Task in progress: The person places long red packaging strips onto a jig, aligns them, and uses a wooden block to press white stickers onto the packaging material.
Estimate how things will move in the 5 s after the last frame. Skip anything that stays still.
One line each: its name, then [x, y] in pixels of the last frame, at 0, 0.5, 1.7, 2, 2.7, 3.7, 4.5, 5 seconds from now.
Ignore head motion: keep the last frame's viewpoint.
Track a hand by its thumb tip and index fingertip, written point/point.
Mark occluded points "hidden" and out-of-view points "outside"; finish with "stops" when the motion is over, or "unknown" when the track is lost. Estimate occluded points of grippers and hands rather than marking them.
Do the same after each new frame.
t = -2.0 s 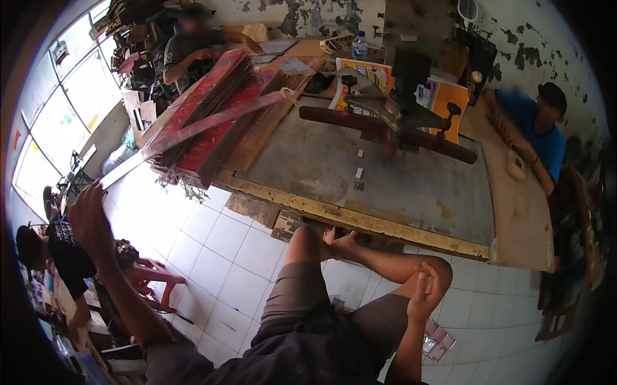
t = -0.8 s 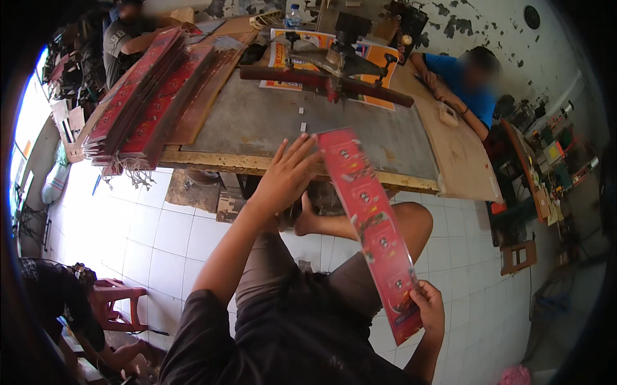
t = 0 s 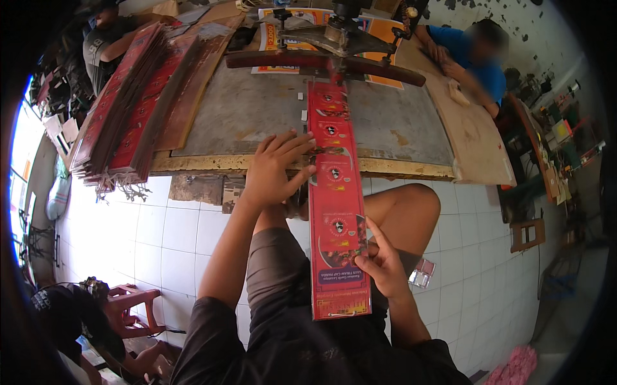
left hand: [312, 168]/[310, 144] [315, 175]/[313, 148] stops
right hand: [356, 259]/[367, 218] [376, 232]/[379, 204] [354, 154]/[356, 128] stops

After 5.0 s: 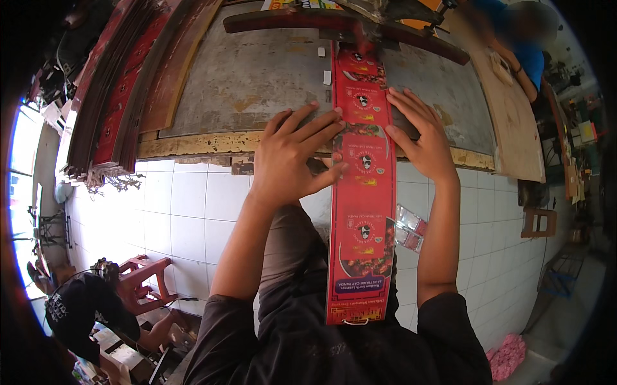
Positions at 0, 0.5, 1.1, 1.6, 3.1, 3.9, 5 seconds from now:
long red packaging strip: [363, 175] [363, 175] [356, 171] [347, 174] [367, 169] stops
small wooden block: [502, 70] [502, 70] [502, 70] [497, 67] [500, 88] [500, 96] [359, 73]
left hand: [337, 162]/[339, 124] [338, 163]/[338, 124] [313, 166]/[325, 133] [310, 159]/[313, 142] [342, 159]/[348, 121] [339, 155]/[346, 119] [330, 153]/[342, 120]

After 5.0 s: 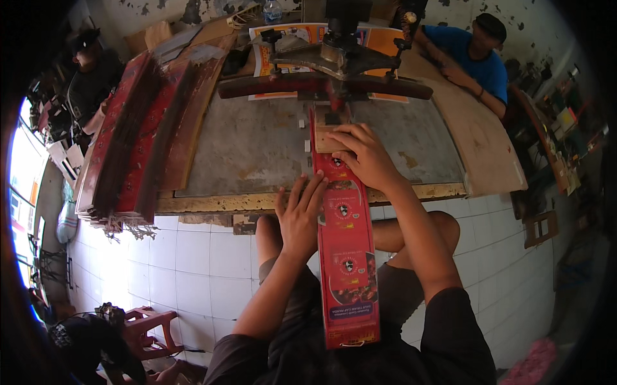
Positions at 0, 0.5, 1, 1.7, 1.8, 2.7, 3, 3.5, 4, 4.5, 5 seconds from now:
left hand: [317, 208]/[323, 179] [318, 211]/[323, 181] [307, 216]/[322, 177] [302, 155]/[304, 132] [303, 154]/[305, 131] [309, 154]/[310, 130] [310, 153]/[313, 129] [311, 153]/[312, 131] [309, 154]/[312, 130] stops
right hand: [337, 155]/[331, 136] [339, 154]/[333, 133] [358, 138]/[359, 127] [351, 145]/[351, 126] [352, 145]/[351, 125] [358, 144]/[355, 124] [359, 143]/[357, 125] [361, 142]/[357, 124] [358, 143]/[356, 124] stops

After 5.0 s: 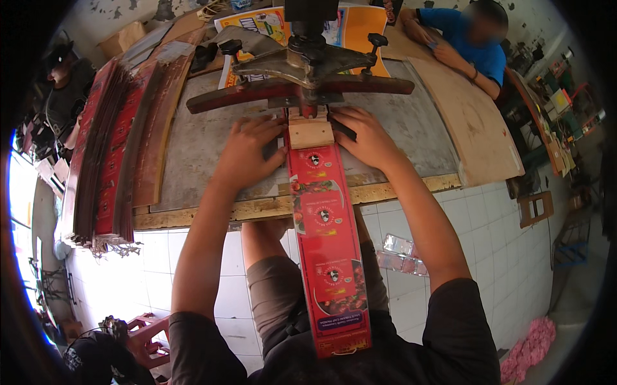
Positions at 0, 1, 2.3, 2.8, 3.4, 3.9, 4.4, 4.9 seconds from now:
small wooden block: [310, 132] [394, 150] [456, 84] stops
left hand: [280, 150]/[282, 126] [269, 242]/[250, 213] [262, 233]/[229, 218] [259, 233]/[228, 216] [259, 234]/[228, 217] [258, 234]/[227, 217] [259, 241]/[233, 218] [304, 282]/[309, 256]
right hand: [334, 135]/[333, 114] [412, 177]/[418, 158] [458, 101]/[460, 91] [457, 103]/[458, 95] [458, 103]/[460, 96] [459, 103]/[460, 96] [464, 106]/[465, 100] [344, 218]/[342, 184]

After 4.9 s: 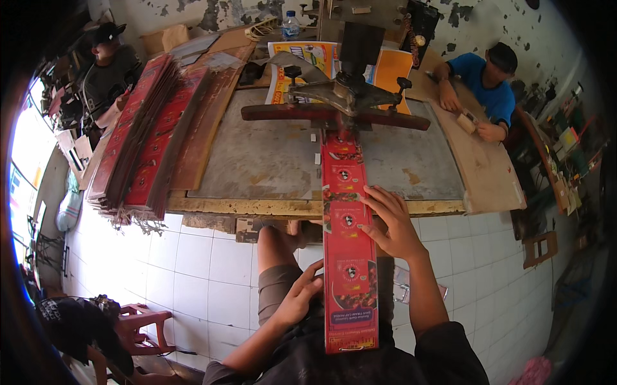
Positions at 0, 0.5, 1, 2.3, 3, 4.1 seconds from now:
long red packaging strip: [348, 229] [347, 215] [347, 201] [349, 206] stops
left hand: [321, 281]/[327, 261] [323, 262]/[320, 238] [316, 212]/[313, 190] [332, 217]/[327, 189] stops
right hand: [363, 228]/[364, 199] [357, 206]/[361, 178] [359, 180]/[363, 156] [360, 192]/[364, 169] stops

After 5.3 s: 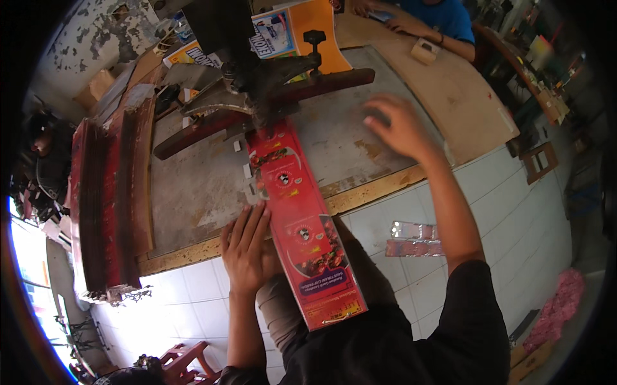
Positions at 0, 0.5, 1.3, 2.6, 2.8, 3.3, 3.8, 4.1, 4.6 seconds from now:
long red packaging strip: [296, 214] [300, 214] [302, 211] [308, 209] [307, 208] [309, 209] [310, 211] [311, 211] [304, 211]
small wooden block: [425, 52] [428, 52] [420, 75] [272, 161] [272, 161] [274, 156] [275, 150] stops
left hand: [261, 240]/[264, 210] [276, 233]/[275, 219] [277, 228]/[279, 206] [285, 223]/[283, 204] [284, 223]/[283, 204] [286, 223]/[284, 204] [286, 226]/[286, 207] [286, 226]/[287, 208] [279, 244]/[277, 210]
right hand: [370, 122]/[371, 105] [420, 65]/[428, 48] [421, 85]/[420, 72] [270, 184]/[261, 136] [272, 183]/[259, 136] [286, 174]/[274, 154] [288, 166]/[276, 146] [289, 167]/[279, 146] [305, 146]/[302, 131]

